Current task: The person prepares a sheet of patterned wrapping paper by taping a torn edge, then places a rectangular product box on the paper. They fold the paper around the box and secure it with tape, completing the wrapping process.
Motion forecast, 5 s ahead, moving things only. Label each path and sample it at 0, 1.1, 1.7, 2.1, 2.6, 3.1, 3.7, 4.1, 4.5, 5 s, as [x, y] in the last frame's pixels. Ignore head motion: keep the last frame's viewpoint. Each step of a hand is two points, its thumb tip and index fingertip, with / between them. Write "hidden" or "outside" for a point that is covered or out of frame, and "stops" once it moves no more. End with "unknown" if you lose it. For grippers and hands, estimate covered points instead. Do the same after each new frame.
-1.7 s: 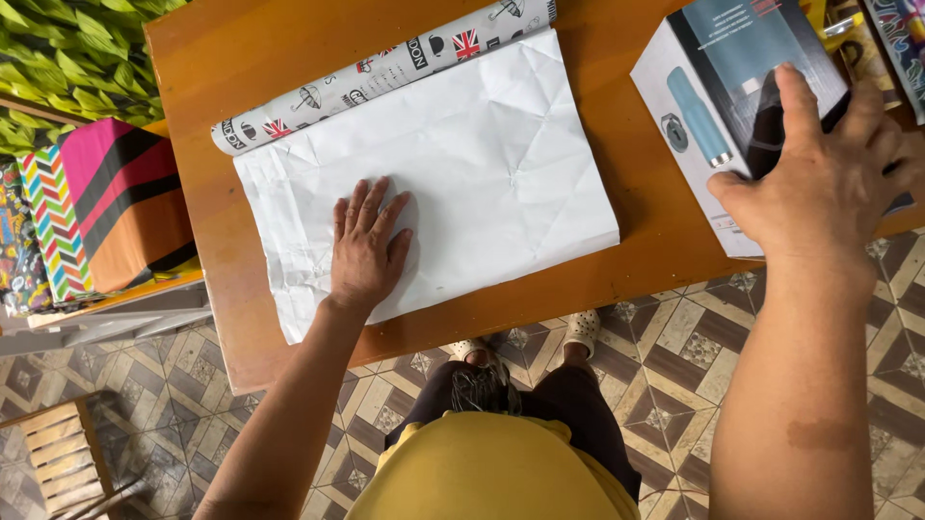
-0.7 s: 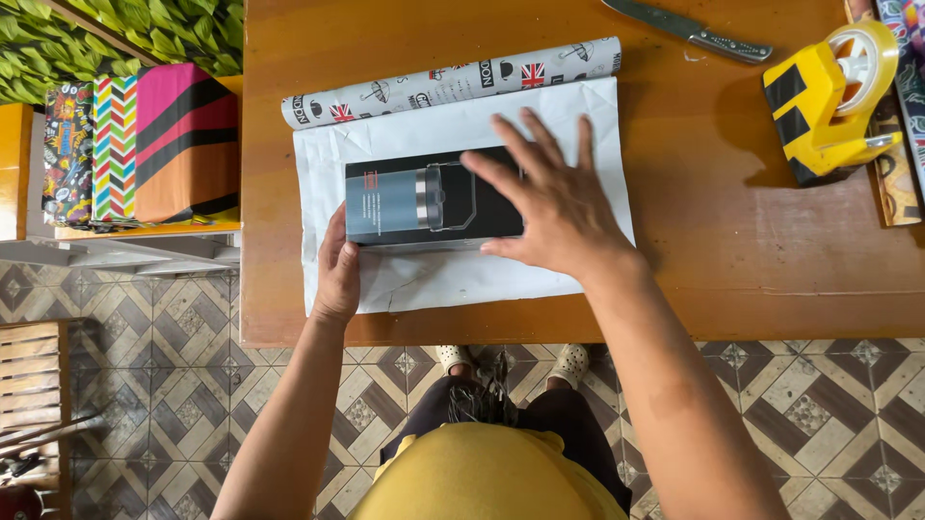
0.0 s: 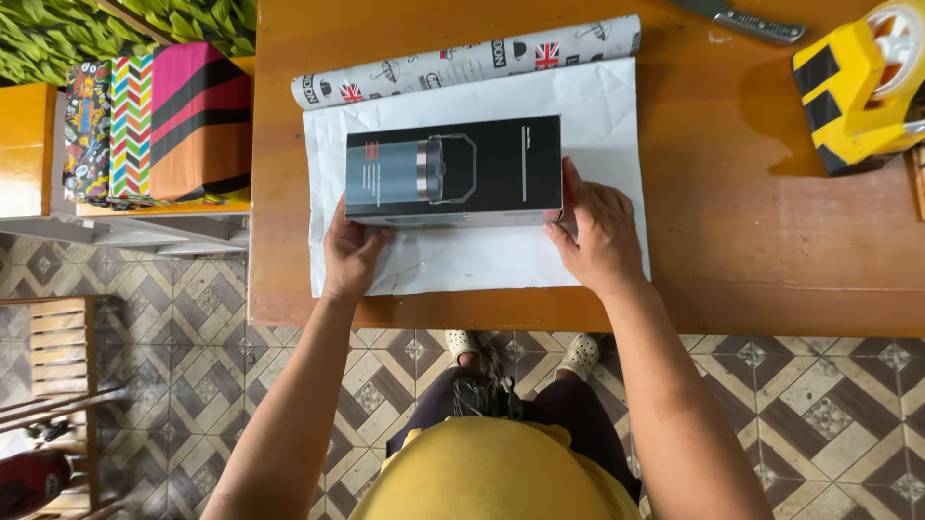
London-print wrapping paper roll: [470, 104] [470, 104] [470, 104] [470, 104] [470, 104] [470, 104] [474, 243] [473, 242] [463, 232] [467, 228]
left hand: [388, 232]/[369, 187] [396, 233]/[360, 195] [406, 233]/[385, 212] [407, 237]/[384, 213] [349, 218]/[338, 182] [355, 236]/[342, 210] [449, 300]/[454, 278] [441, 278]/[447, 271] [440, 248]/[442, 243] [422, 240]/[415, 240]
right hand: [544, 226]/[569, 160] [538, 220]/[564, 170] [544, 221]/[562, 179] [542, 223]/[554, 182] [612, 213]/[604, 163] [597, 194]/[596, 156] [494, 215]/[484, 202] [492, 250]/[484, 204] [510, 247]/[487, 219] [510, 235]/[529, 239]

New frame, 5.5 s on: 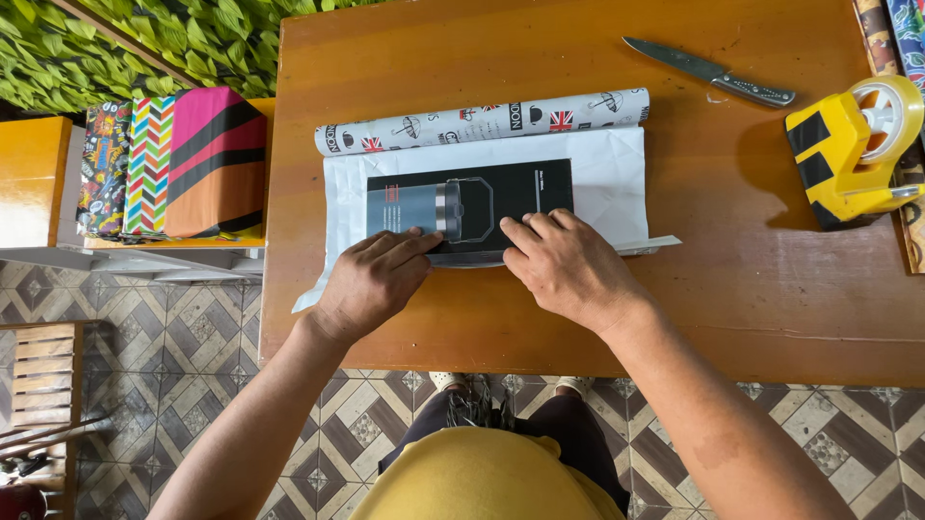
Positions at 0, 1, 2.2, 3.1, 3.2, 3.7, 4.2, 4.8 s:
black and blue tumbler product box: [470, 209] [469, 207] [473, 204] [470, 201] [474, 197] [487, 206] [473, 238] [481, 234]
London-print wrapping paper roll: [477, 260] [479, 148] [477, 250] [474, 248] [480, 244] [492, 250] [492, 278] [490, 274]
left hand: [425, 266]/[418, 268] [426, 251]/[420, 251] [410, 252]/[404, 243] [423, 252]/[411, 243] [425, 253]/[414, 242] [482, 267]/[473, 192] [473, 282]/[465, 213] [474, 281]/[467, 201]
right hand: [520, 257]/[532, 264] [512, 260]/[528, 254] [515, 240]/[536, 237] [519, 245]/[533, 236] [524, 239]/[537, 233] [516, 253]/[534, 241] [514, 259]/[519, 221] [518, 279]/[537, 270]

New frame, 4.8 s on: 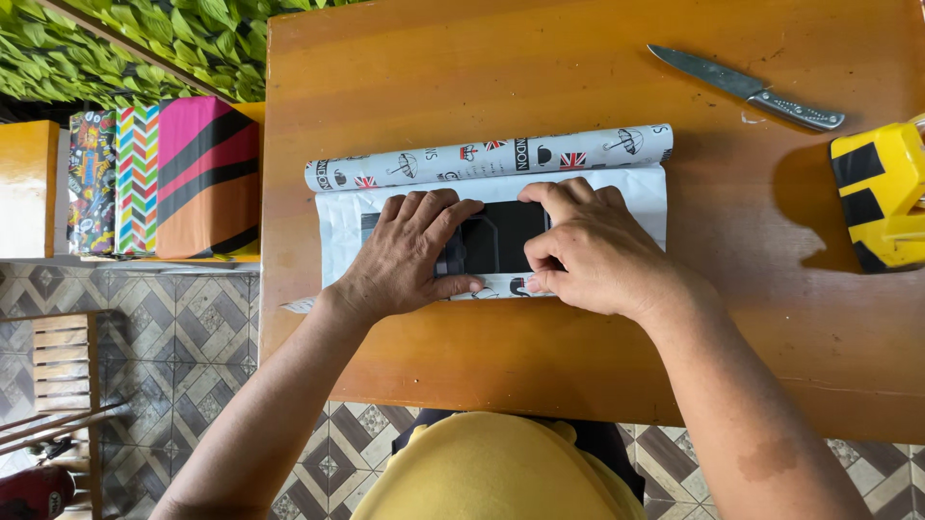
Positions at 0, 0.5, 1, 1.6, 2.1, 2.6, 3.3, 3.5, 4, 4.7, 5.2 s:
black and blue tumbler product box: [488, 238] [485, 240] [481, 245] [486, 246] [484, 244] [471, 244] [464, 240] stops
London-print wrapping paper roll: [499, 286] [496, 287] [486, 166] [498, 189] [495, 190] [484, 290] [481, 283] [480, 285] [484, 284] [486, 280] [486, 277]
left hand: [482, 291]/[473, 206] [484, 294]/[472, 201] [480, 294]/[473, 201] [486, 297]/[481, 204] [431, 315]/[420, 277] [414, 305]/[401, 288] [418, 290]/[395, 274] [419, 289]/[397, 273] [420, 289]/[395, 272] [422, 287]/[391, 268] [414, 271]/[421, 228]
right hand: [528, 290]/[549, 280] [523, 180]/[518, 197] [507, 156]/[511, 128] [522, 308]/[541, 274] [519, 293]/[549, 287] [515, 290]/[544, 282] [513, 269]/[548, 263] [511, 269]/[548, 259] [538, 276]/[569, 253] [548, 266]/[586, 256] [550, 266]/[582, 254]

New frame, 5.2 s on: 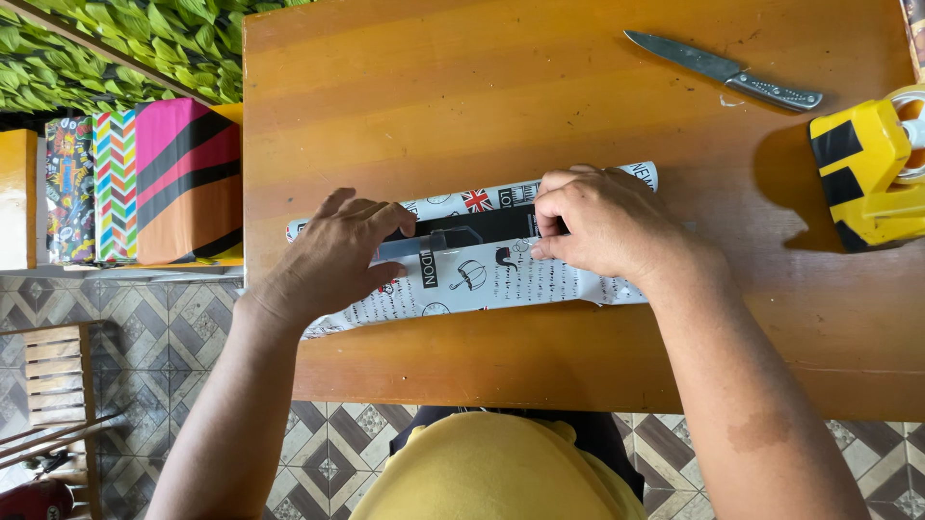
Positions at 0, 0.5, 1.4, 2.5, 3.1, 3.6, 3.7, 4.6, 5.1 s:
black and blue tumbler product box: [451, 231] [454, 237] [538, 231] [528, 226] [527, 244] [521, 242] [524, 239] [515, 231] [522, 234]
London-print wrapping paper roll: [471, 272] [417, 278] [565, 258] [542, 272] [539, 287] [534, 288] [532, 286] [530, 273] [543, 279]
yellow tape dispenser: [869, 172] [869, 172] [869, 172] outside [858, 194] [854, 199] [857, 201] [877, 201] [877, 201]
left hand: [400, 268]/[405, 224] [527, 317]/[538, 277] [544, 326]/[563, 273] [558, 318]/[577, 268] [549, 330]/[565, 280] [555, 327]/[567, 279] [552, 327]/[565, 277] [549, 317]/[562, 267] [559, 294]/[565, 269]
right hand: [534, 259]/[565, 246] [543, 253]/[556, 215] [907, 214]/outside [914, 233]/outside [850, 251]/[895, 238] [881, 223]/[868, 230] [887, 221]/[878, 227] [891, 248]/[892, 252] [899, 284]/[897, 285]

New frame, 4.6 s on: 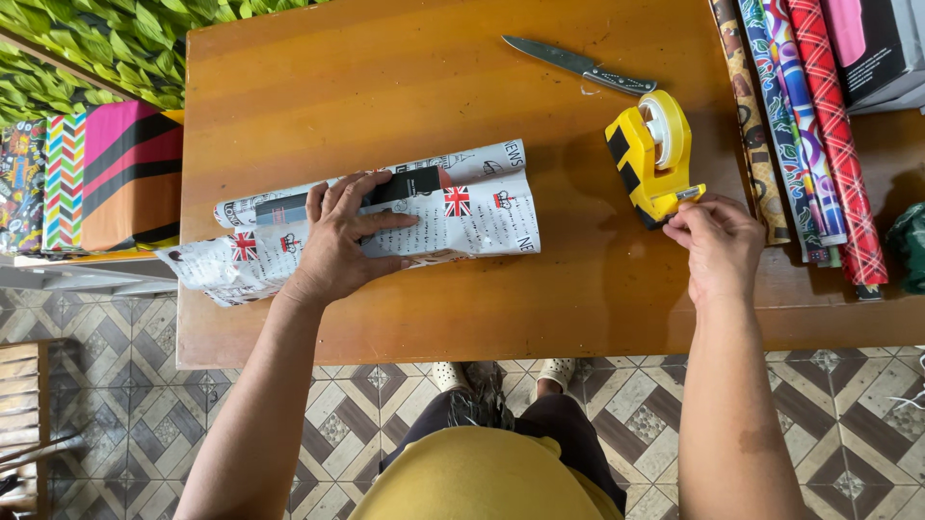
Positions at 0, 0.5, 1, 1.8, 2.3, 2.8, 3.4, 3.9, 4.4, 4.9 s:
black and blue tumbler product box: [370, 194] [375, 194] [347, 192] [364, 188] [365, 190] [342, 208] [337, 209] stops
London-print wrapping paper roll: [387, 231] [396, 235] [370, 235] [412, 219] [374, 222] [407, 235] [393, 238] [393, 242] [388, 242] [386, 239]
strip of clear tape: hidden hidden [416, 237] [413, 223] [411, 214] [421, 198] [414, 212] [413, 215] [415, 204] [415, 212]
left hand: [410, 272]/[414, 225] [412, 248]/[416, 226] [406, 238]/[408, 211] [401, 237]/[399, 241] [414, 244]/[417, 237] [404, 238]/[402, 219] [405, 245]/[402, 230] [404, 248]/[401, 232] [402, 248]/[405, 221] [415, 249]/[408, 215]
right hand: [685, 205]/[687, 209] [692, 233]/[689, 233] [437, 256]/[426, 237] [433, 191]/[418, 159] [407, 225]/[418, 201] [428, 174]/[440, 170] [420, 204]/[434, 198] [422, 204]/[432, 199] [420, 179]/[432, 175] [419, 205]/[426, 198]

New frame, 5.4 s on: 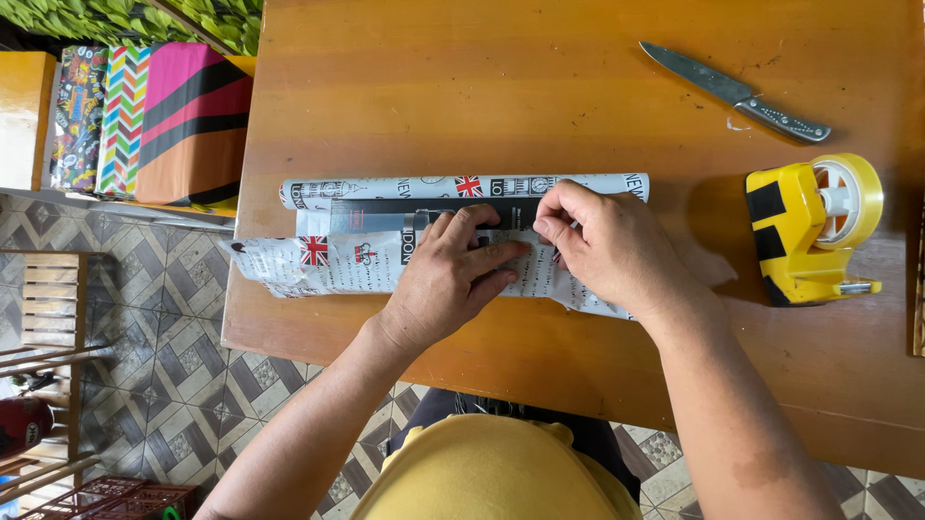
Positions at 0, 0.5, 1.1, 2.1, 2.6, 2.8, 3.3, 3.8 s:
London-print wrapping paper roll: [484, 263] [481, 262] [481, 263] [480, 262] [453, 260] [452, 261] [416, 259] [427, 258]
left hand: [513, 276]/[523, 251] [514, 278]/[523, 251] [515, 279]/[522, 252] [510, 283]/[521, 254] [407, 248]/[401, 205] [371, 240]/[357, 199] [372, 240]/[358, 198] [349, 261]/[354, 194]
right hand: [540, 221]/[549, 223] [539, 224]/[545, 227] [538, 228]/[546, 219] [531, 223]/[549, 201] [510, 233]/[533, 201] [512, 235]/[535, 202] [419, 247]/[425, 188] [425, 243]/[434, 188]

